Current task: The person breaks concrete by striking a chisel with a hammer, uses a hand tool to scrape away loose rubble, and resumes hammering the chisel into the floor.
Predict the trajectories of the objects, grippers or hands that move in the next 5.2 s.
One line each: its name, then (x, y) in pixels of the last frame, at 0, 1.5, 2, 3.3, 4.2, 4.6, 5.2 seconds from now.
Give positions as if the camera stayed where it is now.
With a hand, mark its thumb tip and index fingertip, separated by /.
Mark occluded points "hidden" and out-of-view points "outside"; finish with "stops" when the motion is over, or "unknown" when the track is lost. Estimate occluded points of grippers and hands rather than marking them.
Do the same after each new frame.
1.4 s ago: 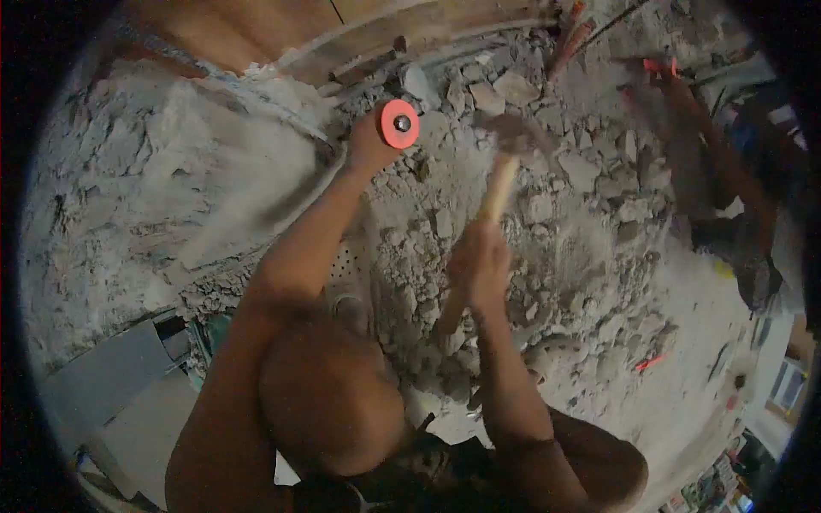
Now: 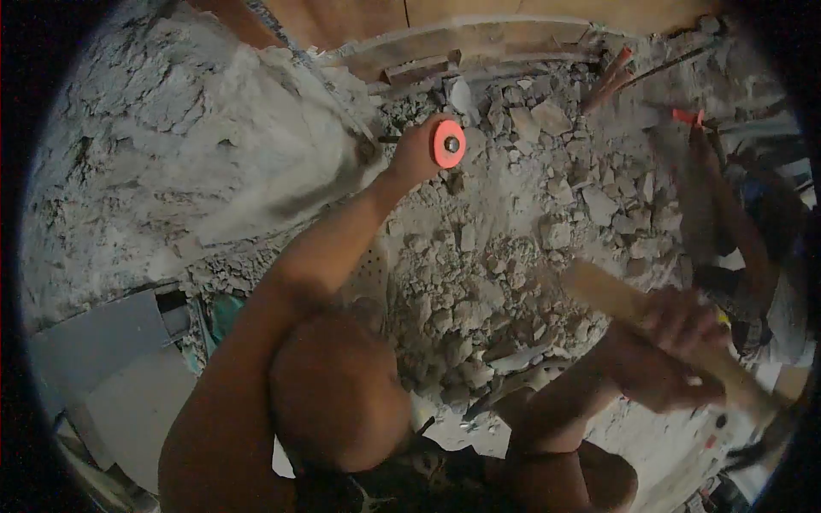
chisel with orange hand guard: (444, 144) (428, 165) (461, 210) (455, 159) (428, 262) (435, 308) (439, 296)
claw hammer with wooden handle: (699, 353) (672, 351) (604, 232) (535, 224) (589, 180) (421, 166) (421, 118)
left hand: (454, 148)/(453, 118) (441, 176)/(445, 156) (470, 226)/(479, 202) (470, 163)/(470, 145) (425, 270)/(431, 258) (417, 310)/(426, 306) (431, 307)/(441, 301)
right hand: (716, 406)/(723, 341) (677, 384)/(657, 330) (580, 251)/(579, 261) (534, 234)/(519, 256) (580, 222)/(531, 210) (421, 176)/(431, 186) (415, 148)/(416, 149)

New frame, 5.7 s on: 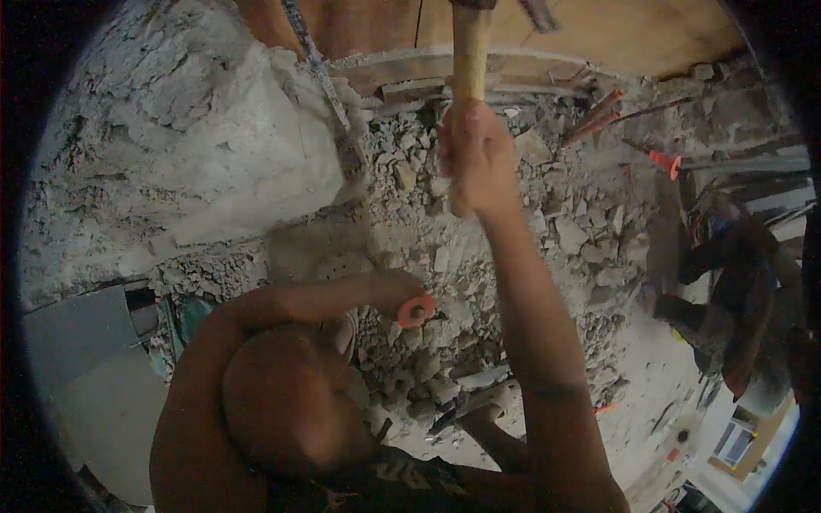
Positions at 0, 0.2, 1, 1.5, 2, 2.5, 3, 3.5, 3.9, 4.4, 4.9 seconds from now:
chisel with orange hand guard: (414, 309) (413, 307) (404, 242) (383, 193) (369, 177) (375, 176) (373, 173) (388, 172) stops
claw hammer with wooden handle: (470, 71) (396, 160) (541, 251) (534, 432) outside (588, 503) (574, 397) (499, 293) (511, 317) outside hidden
left hand: (405, 320)/(412, 311) (409, 318)/(413, 308) (409, 253)/(419, 225) (398, 210)/(392, 178) (386, 183)/(374, 159) (391, 182)/(377, 161) (389, 176)/(378, 152) (397, 169)/(387, 148) (400, 178)/(390, 157) (397, 171)/(385, 151) (401, 172)/(391, 150)
right hand: (462, 107)/(445, 134) (410, 177)/(410, 179) (502, 277)/(492, 286) (427, 390)/(437, 364) (460, 455)/(438, 424) (478, 407)/(498, 390) (474, 374)/(487, 342) (449, 331)/(451, 323) (423, 330)/(440, 315) (542, 424)/(532, 396) outside/(633, 509)

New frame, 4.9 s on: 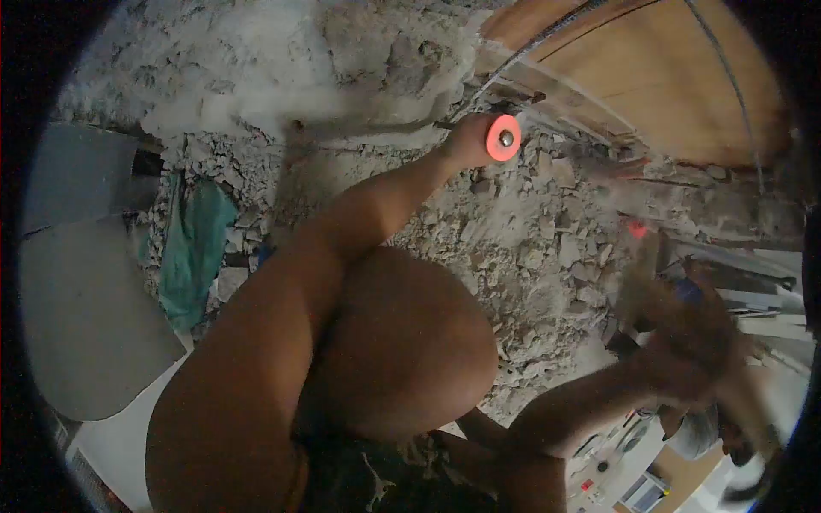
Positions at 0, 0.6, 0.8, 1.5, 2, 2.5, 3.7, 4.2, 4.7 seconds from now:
chisel with orange hand guard: (499, 137) (498, 140) (498, 140) (498, 144) (470, 196) (484, 225) (502, 164) (498, 153) (496, 149)
claw hammer with wooden handle: (725, 378) (718, 380) (703, 396) (548, 262) (505, 286) (484, 292) (591, 277) (539, 251) (510, 239)
left hand: (509, 146)/(508, 127) (508, 152)/(508, 131) (508, 152)/(507, 132) (506, 156)/(507, 136) (475, 209)/(482, 195) (483, 234)/(503, 220) (506, 176)/(512, 157) (507, 158)/(510, 137) (504, 163)/(509, 142)
right hand: (715, 342)/(703, 310) (706, 352)/(692, 317) (671, 326)/(665, 301) (508, 268)/(512, 261) (483, 300)/(482, 309) (459, 301)/(459, 306) (541, 278)/(541, 280) (492, 269)/(500, 265) (476, 262)/(482, 262)

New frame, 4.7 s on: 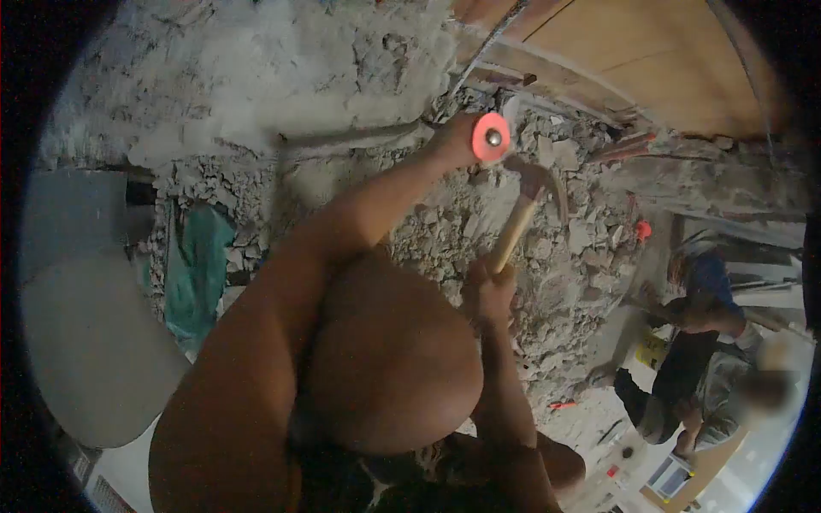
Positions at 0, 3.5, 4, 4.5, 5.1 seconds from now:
chisel with orange hand guard: (486, 136) (507, 156) (505, 158) (504, 161) (498, 160)
claw hammer with wooden handle: (512, 231) (693, 333) (567, 254) (506, 244) (476, 257)
left hand: (497, 150)/(499, 127) (514, 164)/(514, 144) (513, 164)/(515, 139) (508, 170)/(512, 141) (495, 170)/(496, 154)
right hand: (477, 258)/(485, 257) (660, 303)/(670, 301) (532, 266)/(529, 269) (475, 261)/(475, 264) (465, 269)/(467, 270)

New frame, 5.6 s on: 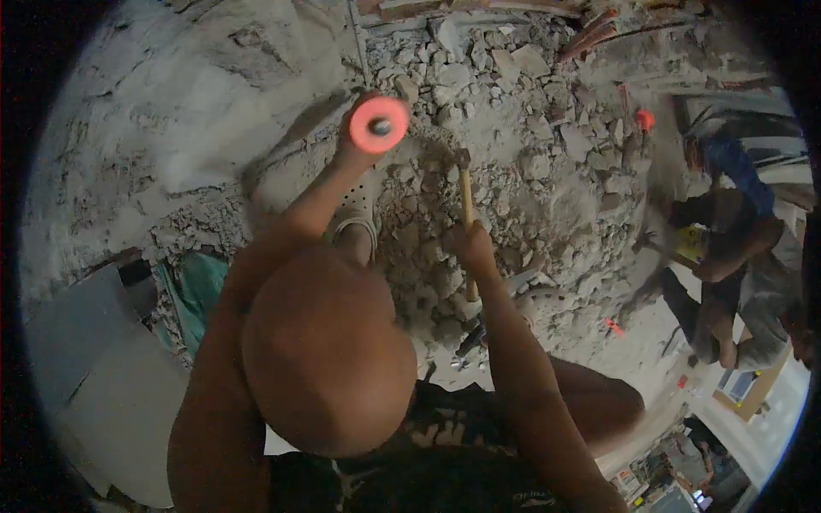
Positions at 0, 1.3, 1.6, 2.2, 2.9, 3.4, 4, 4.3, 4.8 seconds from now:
chisel with orange hand guard: (377, 123) (373, 182) (378, 109) hidden (559, 239) (478, 137) (483, 213) (429, 178) (418, 136)
claw hammer with wooden handle: (467, 208) (458, 202) (486, 215) (467, 198) (494, 240) (492, 244) (489, 248) (485, 240) (497, 236)
left hand: (406, 129)/(402, 115) (392, 177)/(399, 164) (389, 131)/(391, 120) unknown
right hand: (459, 224)/(467, 227) (446, 232)/(453, 229) (480, 249)/(479, 245) (457, 231)/(463, 228) (497, 270)/(501, 261) (500, 273)/(507, 262) (506, 276)/(511, 261) (504, 270)/(509, 260) (498, 268)/(502, 263)

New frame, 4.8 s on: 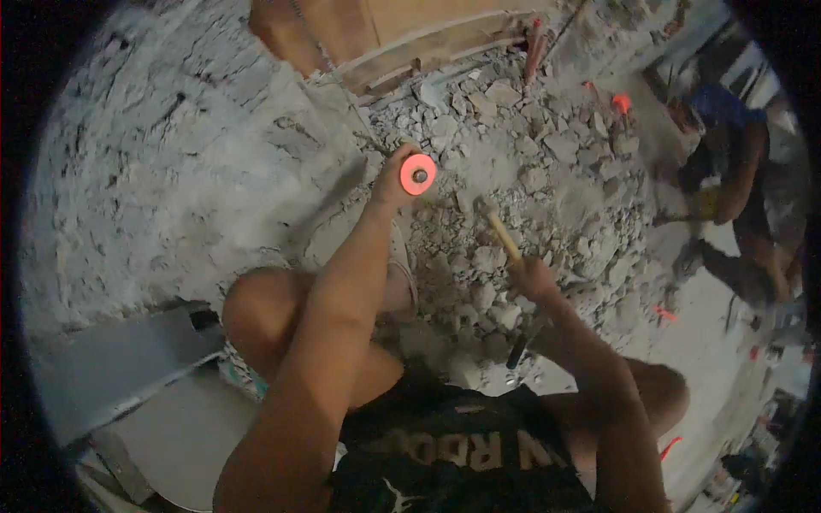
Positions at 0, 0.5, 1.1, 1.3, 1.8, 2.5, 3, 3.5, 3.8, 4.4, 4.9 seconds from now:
chisel with orange hand guard: (414, 172) (407, 171) (402, 159) (397, 154) (414, 175) (401, 161) (398, 161) (396, 163) (400, 158) (415, 170) (405, 160)
claw hammer with wooden handle: (504, 239) (497, 225) (482, 212) (502, 236) (481, 217) (480, 207) (484, 237) (472, 225) (471, 219) (483, 214) (476, 214)
left hand: (426, 174)/(423, 151) (424, 168)/(410, 149) (418, 163)/(405, 138) (414, 154)/(400, 132) (431, 174)/(421, 156) (418, 165)/(403, 140) (414, 163)/(395, 137) (411, 159)/(400, 142) (417, 154)/(401, 134) (426, 164)/(415, 149) (418, 155)/(405, 134)
right hand: (512, 264)/(517, 262) (468, 243)/(471, 248) (454, 240)/(455, 245) (443, 227)/(447, 229) (449, 226)/(453, 224) (445, 222)/(454, 228) (426, 221)/(433, 228) (438, 226)/(438, 230) (445, 219)/(444, 225) (446, 220)/(450, 223) (443, 228)/(450, 233)

